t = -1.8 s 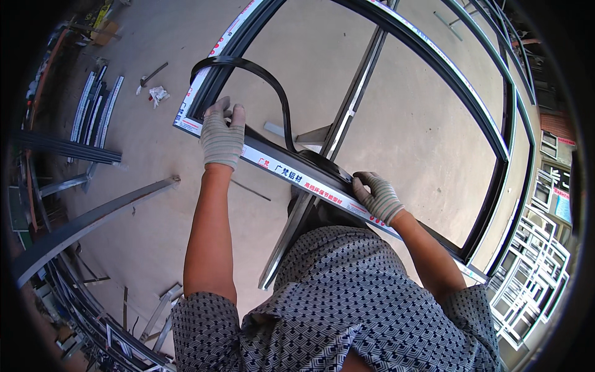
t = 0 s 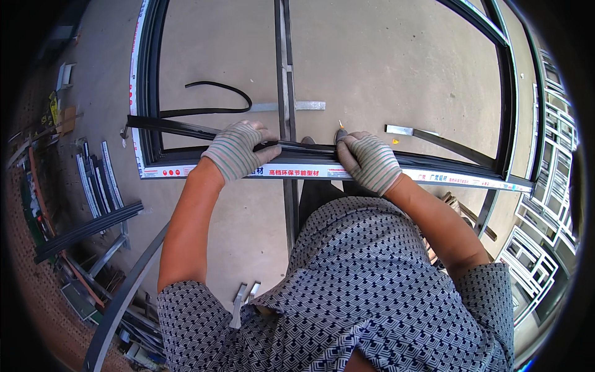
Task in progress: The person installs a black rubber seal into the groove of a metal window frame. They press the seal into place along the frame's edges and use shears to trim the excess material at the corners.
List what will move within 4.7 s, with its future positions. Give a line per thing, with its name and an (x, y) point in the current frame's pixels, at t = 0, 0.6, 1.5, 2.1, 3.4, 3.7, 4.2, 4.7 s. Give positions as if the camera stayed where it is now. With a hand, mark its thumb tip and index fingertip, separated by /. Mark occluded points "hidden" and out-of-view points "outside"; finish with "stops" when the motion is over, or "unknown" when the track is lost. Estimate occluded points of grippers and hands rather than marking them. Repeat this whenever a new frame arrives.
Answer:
black rubber seal strip: (305, 147) (305, 151) (312, 148) (312, 149) (313, 148) (318, 147) (348, 149) (356, 153)
metal window frame: (335, 171) (329, 172) (327, 171) (324, 171) (324, 170) (324, 169) (366, 169) (353, 173)
left hand: (274, 151)/(271, 138) (266, 161)/(267, 147) (295, 181)/(285, 149) (283, 152)/(280, 152) (290, 170)/(286, 147) (312, 182)/(299, 149) (311, 174)/(299, 151) (319, 177)/(310, 151)
right hand: (343, 151)/(344, 149) (343, 166)/(343, 153) (334, 162)/(341, 155) (332, 162)/(341, 157) (333, 162)/(342, 158) (335, 160)/(343, 156) (435, 143)/(434, 134) (452, 156)/(449, 151)

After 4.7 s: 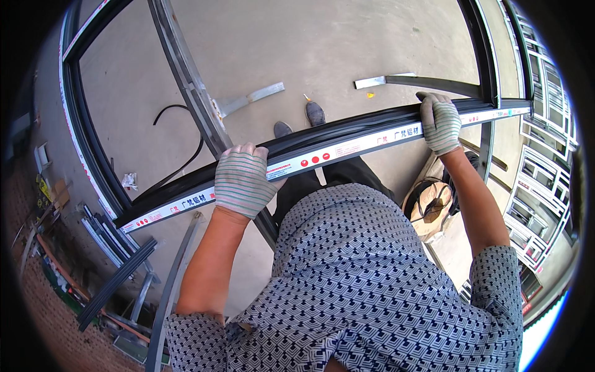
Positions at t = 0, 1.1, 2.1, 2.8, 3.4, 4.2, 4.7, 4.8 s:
black rubber seal strip: (311, 138) (309, 132) (308, 131) (313, 129) (330, 122) (343, 115) (271, 136) (270, 135)
metal window frame: (315, 159) (299, 154) (299, 154) (304, 152) (325, 144) (339, 136) (270, 156) (273, 154)
left hand: (282, 175)/(262, 153) (279, 168)/(261, 146) (294, 164)/(277, 140) (304, 161)/(285, 138) (324, 154)/(307, 132) (337, 144)/(317, 127) (352, 133)/(337, 119) (348, 136)/(332, 119)
right hand: (425, 102)/(421, 97) (390, 102)/(389, 97) (372, 107)/(372, 102) (364, 111)/(366, 105) (360, 110)/(361, 104) (392, 88)/(394, 97) (371, 94)/(376, 103) (377, 90)/(384, 99)

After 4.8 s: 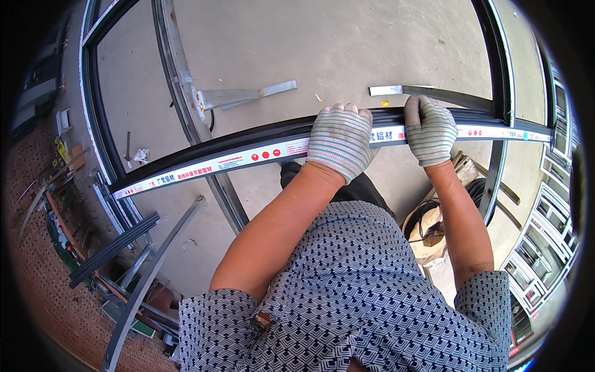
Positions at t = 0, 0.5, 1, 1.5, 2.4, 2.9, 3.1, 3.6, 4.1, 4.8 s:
black rubber seal strip: (293, 127) (349, 122) (362, 120) (375, 122) (314, 133) (323, 130) (321, 129) (314, 130) (320, 129) (388, 117)
metal window frame: (293, 148) (351, 145) (359, 141) (371, 144) (319, 159) (328, 155) (330, 153) (334, 154) (333, 154) (383, 140)
left hand: (373, 142)/(360, 121) (342, 157)/(328, 129) (352, 151)/(339, 121) (362, 151)/(353, 128) (407, 137)/(403, 125) (271, 170)/(263, 139) (217, 182)/(206, 152) (243, 174)/(233, 146) (226, 180)/(218, 151) (382, 150)/(361, 125)
right hand: (410, 99)/(416, 109) (431, 101)/(433, 109) (440, 102)/(441, 110) (439, 105)/(440, 112) (439, 108)/(438, 111) (442, 108)/(440, 113) (445, 108)/(443, 112) (451, 106)/(447, 112) (448, 107)/(445, 114) (439, 103)/(439, 110)

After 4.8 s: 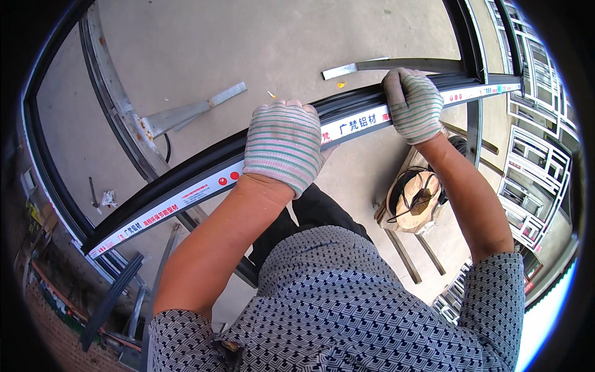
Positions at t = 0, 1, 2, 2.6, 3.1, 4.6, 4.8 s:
black rubber seal strip: (330, 106) (216, 117) (99, 189) (163, 147) (176, 148) (170, 146) (171, 146)
metal window frame: (330, 133) (251, 115) (207, 126) (212, 146) (204, 159) (201, 153) (203, 153)
left hand: (332, 145)/(300, 123) (164, 178)/(139, 165) (157, 170)/(143, 158) (166, 176)/(148, 165) (174, 182)/(156, 166) (163, 194)/(147, 168) (163, 194)/(147, 169)
right hand: (390, 75)/(391, 83) (381, 42)/(385, 44) (217, 83)/(244, 76) (220, 105)/(240, 103) (215, 119)/(226, 118) (217, 106)/(221, 97) (217, 106)/(223, 98)

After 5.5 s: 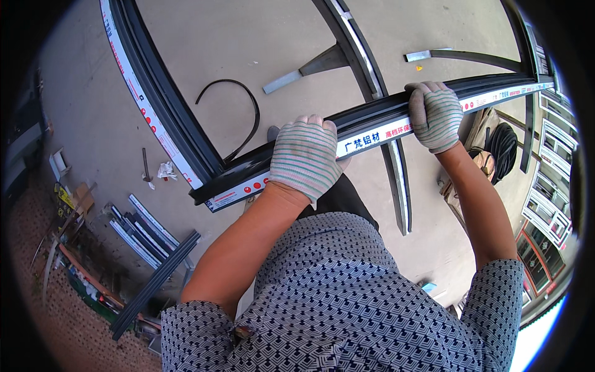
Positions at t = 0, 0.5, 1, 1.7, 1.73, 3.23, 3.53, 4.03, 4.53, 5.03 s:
black rubber seal strip: (363, 115) (345, 121) (351, 122) (354, 129) (354, 129) (354, 139) (342, 126) (259, 133) (248, 144) (248, 144)
metal window frame: (400, 129) (401, 132) (405, 135) (404, 140) (405, 140) (404, 147) (397, 142) (442, 83) (431, 43) (434, 32)
left hand: (344, 156)/(325, 135) (277, 184)/(259, 153) (300, 178)/(285, 150) (319, 176)/(300, 152) (322, 176)/(302, 151) (358, 169)/(345, 137) (360, 162)/(348, 131) (348, 137)/(339, 114) (326, 106)/(312, 95) (314, 93)/(293, 74)
right hand: (414, 96)/(412, 89) (417, 98)/(412, 91) (418, 102)/(413, 95) (419, 105)/(416, 99) (418, 104)/(416, 99) (421, 116)/(424, 107) (422, 112)/(425, 113) (413, 110)/(417, 108) (418, 240)/(411, 239) (386, 266)/(379, 265)

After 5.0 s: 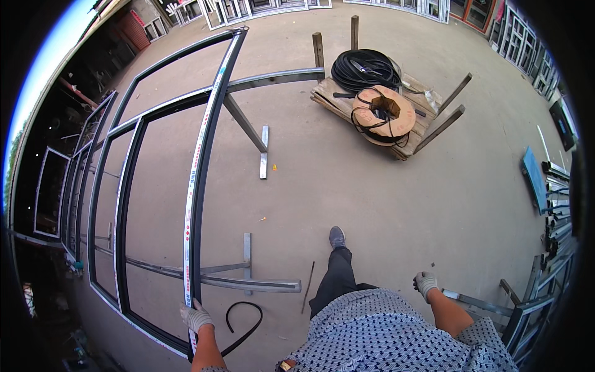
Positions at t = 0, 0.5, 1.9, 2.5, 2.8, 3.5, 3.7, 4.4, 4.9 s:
metal window frame: (192, 195) (187, 200) (215, 161) stops
black-handled shears: (242, 31) (242, 31) (242, 31) (242, 31) (230, 34) (240, 41) (231, 65) (238, 255) (262, 329)
left hand: (194, 301)/(181, 305) (208, 305)/(185, 309) (272, 214)/(277, 219) (296, 212)/(302, 222) (281, 187)/(289, 196) (300, 190)/(307, 199) (318, 204)/(326, 209) (414, 216)/(412, 211) (415, 309)/(414, 303)
right hand: (418, 273)/(413, 280) (403, 195)/(404, 206) (360, 87)/(361, 93) (248, 35)/(251, 33) (235, 40)/(238, 36) (244, 48)/(246, 43) (244, 70)/(237, 66) (252, 248)/(244, 245) (274, 321)/(268, 319)

